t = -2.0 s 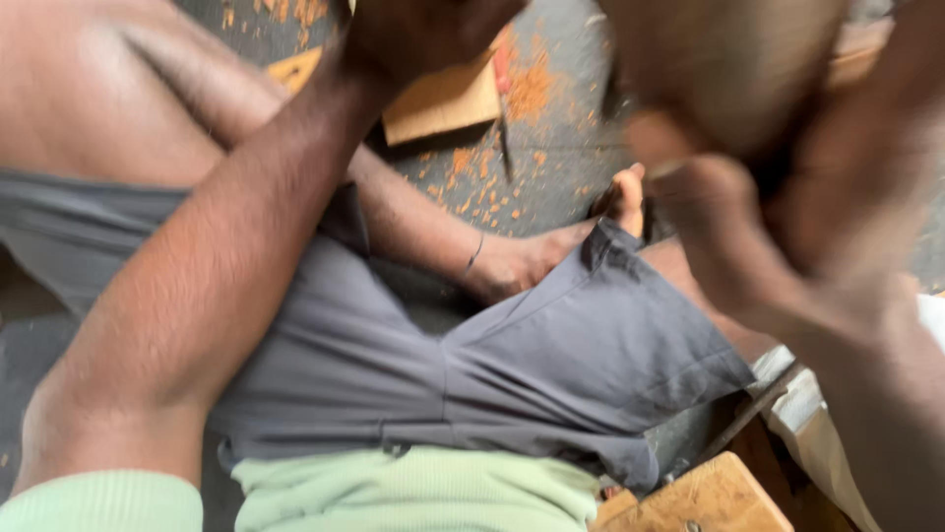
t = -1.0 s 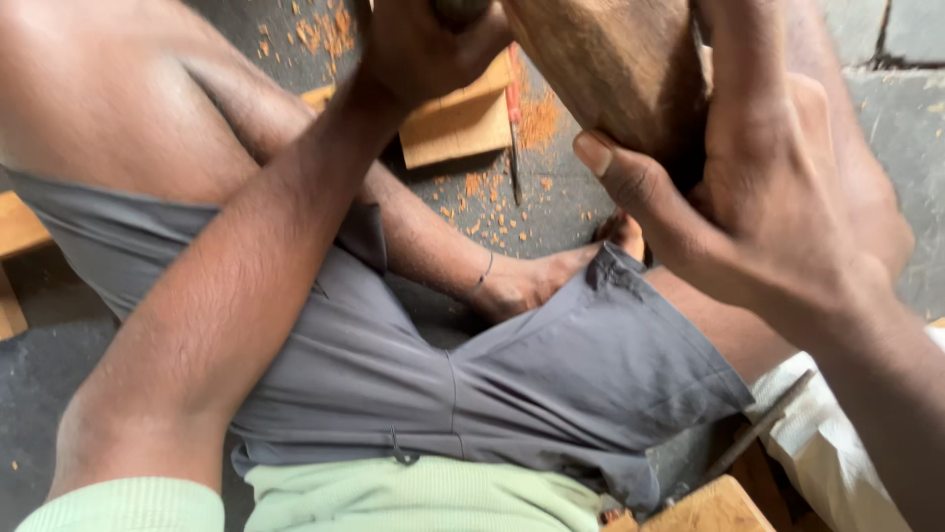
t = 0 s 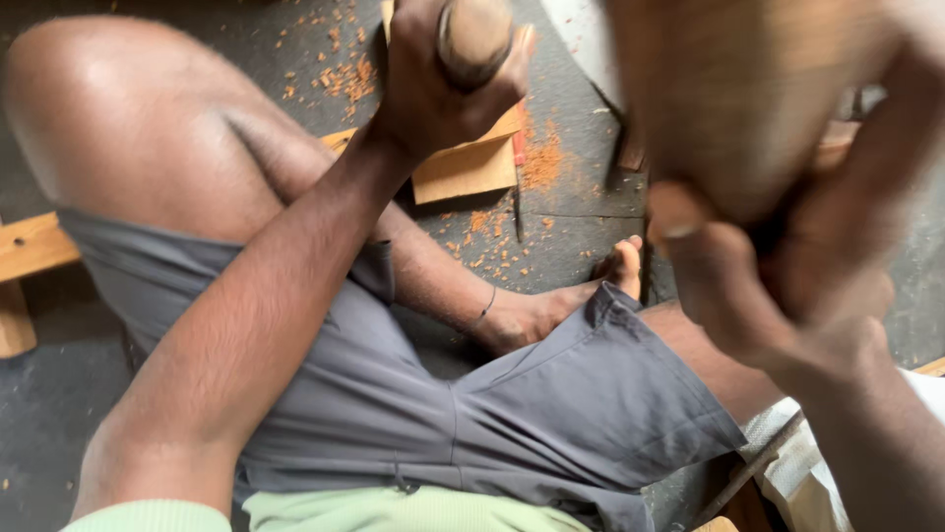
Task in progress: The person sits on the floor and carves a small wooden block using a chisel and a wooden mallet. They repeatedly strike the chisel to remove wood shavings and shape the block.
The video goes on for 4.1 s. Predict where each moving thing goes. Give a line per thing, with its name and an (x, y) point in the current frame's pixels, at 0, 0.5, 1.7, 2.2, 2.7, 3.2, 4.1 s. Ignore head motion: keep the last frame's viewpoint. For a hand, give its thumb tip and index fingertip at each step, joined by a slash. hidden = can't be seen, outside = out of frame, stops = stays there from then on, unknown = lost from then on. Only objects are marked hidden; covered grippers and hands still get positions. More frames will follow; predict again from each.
wide chisel with metal-ringed wooden handle: (474, 41) (492, 44) outside outside outside outside outside
club-shaped wooden mallet: (738, 96) (676, 78) outside outside outside outside (565, 106)
left hand: (521, 53)/(492, 41) (526, 65)/(505, 56) outside outside outside outside outside
right hand: (625, 219)/(720, 65) (597, 204)/(646, 72) (485, 130)/(502, 50) (458, 180)/(457, 124) (454, 149)/(456, 103) (454, 142)/(449, 124) (545, 174)/(583, 106)

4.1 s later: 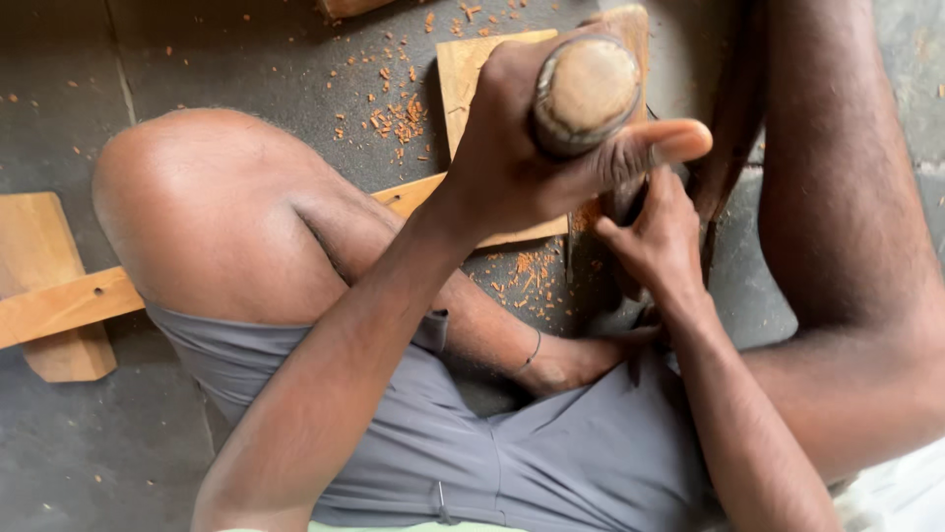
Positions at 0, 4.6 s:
club-shaped wooden mallet: (632, 177) (672, 333)
right hand: (602, 216)/(650, 151) (656, 325)/(778, 241)

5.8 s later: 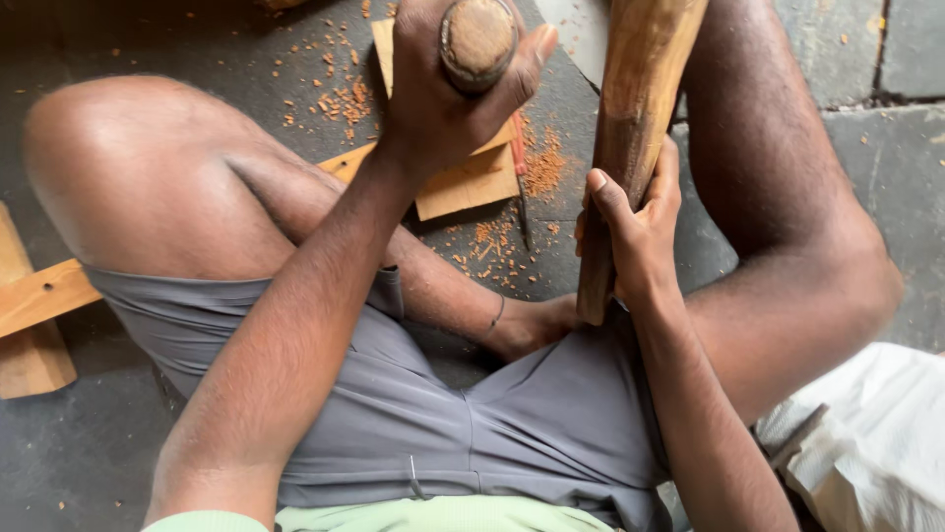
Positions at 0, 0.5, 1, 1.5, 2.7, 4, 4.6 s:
wide chisel with metal-ringed wooden handle: (477, 47) (480, 49) (483, 50) (485, 51) outside (325, 254) (363, 187)
club-shaped wooden mallet: (632, 126) (558, 145) (562, 143) (608, 117) (551, 84) (529, 52) (529, 58)
long narrow wooden piece with a slot: (62, 288) (62, 288) (62, 288) (62, 288) (62, 288) (114, 352) (99, 355)
left hand: (549, 43)/(511, 46) (533, 87)/(512, 49) (543, 77)/(520, 50) (523, 74)/(487, 60) outside (448, 86)/(366, 151) (440, 56)/(365, 115)
right hand: (592, 176)/(628, 136) (598, 251)/(680, 97) (602, 237)/(657, 95) (586, 201)/(653, 102) (543, 146)/(588, 98) (519, 159)/(512, 140) (532, 34)/outside

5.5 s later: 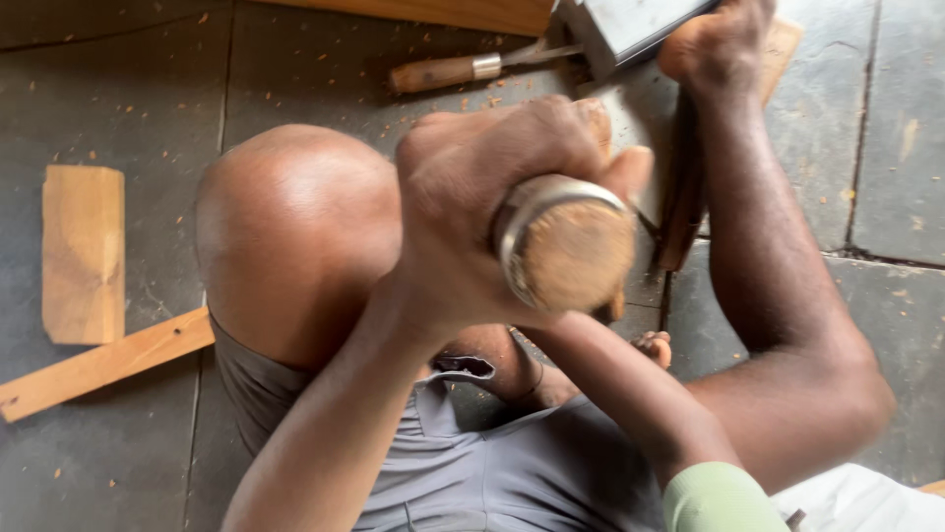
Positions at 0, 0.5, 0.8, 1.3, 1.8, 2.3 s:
wide chisel with metal-ringed wooden handle: (558, 241) (572, 278) (510, 156) (433, 133) (451, 156) (446, 107)
long narrow wooden piece with a slot: (174, 338) (182, 298) (186, 276) (191, 246) stops
left hand: (648, 166)/(585, 188) (656, 197)/(606, 211) (582, 115)/(542, 134) (518, 77)/(477, 103) (532, 104)/(501, 121) (526, 83)/(493, 90)

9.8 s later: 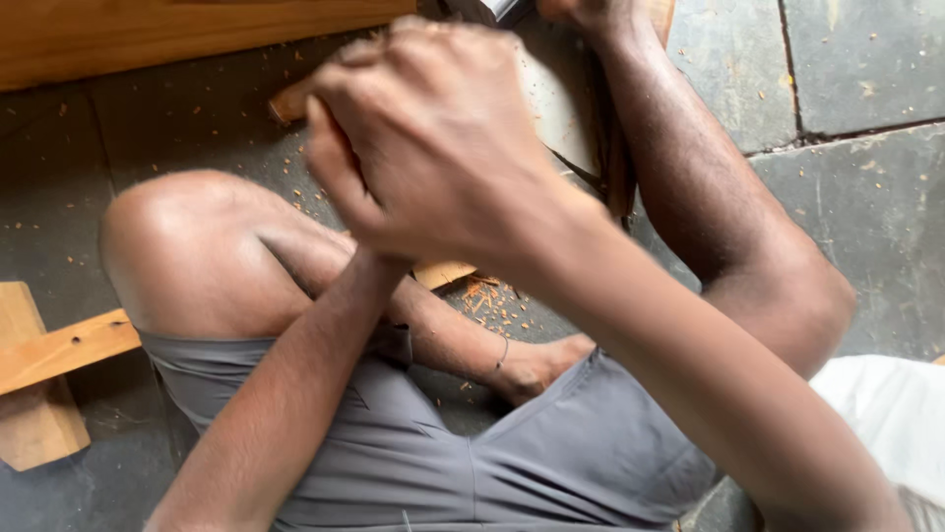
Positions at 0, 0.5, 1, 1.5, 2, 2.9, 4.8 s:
wide chisel with metal-ringed wooden handle: hidden hidden (473, 168) (386, 150) (359, 130) (372, 149) (469, 178)
left hand: (373, 135)/(404, 126) (364, 134)/(398, 104) (509, 159)/(488, 160) (398, 84)/(390, 108) (430, 93)/(407, 126) (448, 104)/(408, 117) (517, 165)/(490, 201)
right hand: (346, 128)/(372, 128) (341, 132)/(372, 129) (596, 174)/(587, 138) (604, 191)/(594, 168) (457, 287)/(465, 254) outside (586, 183)/(616, 208)

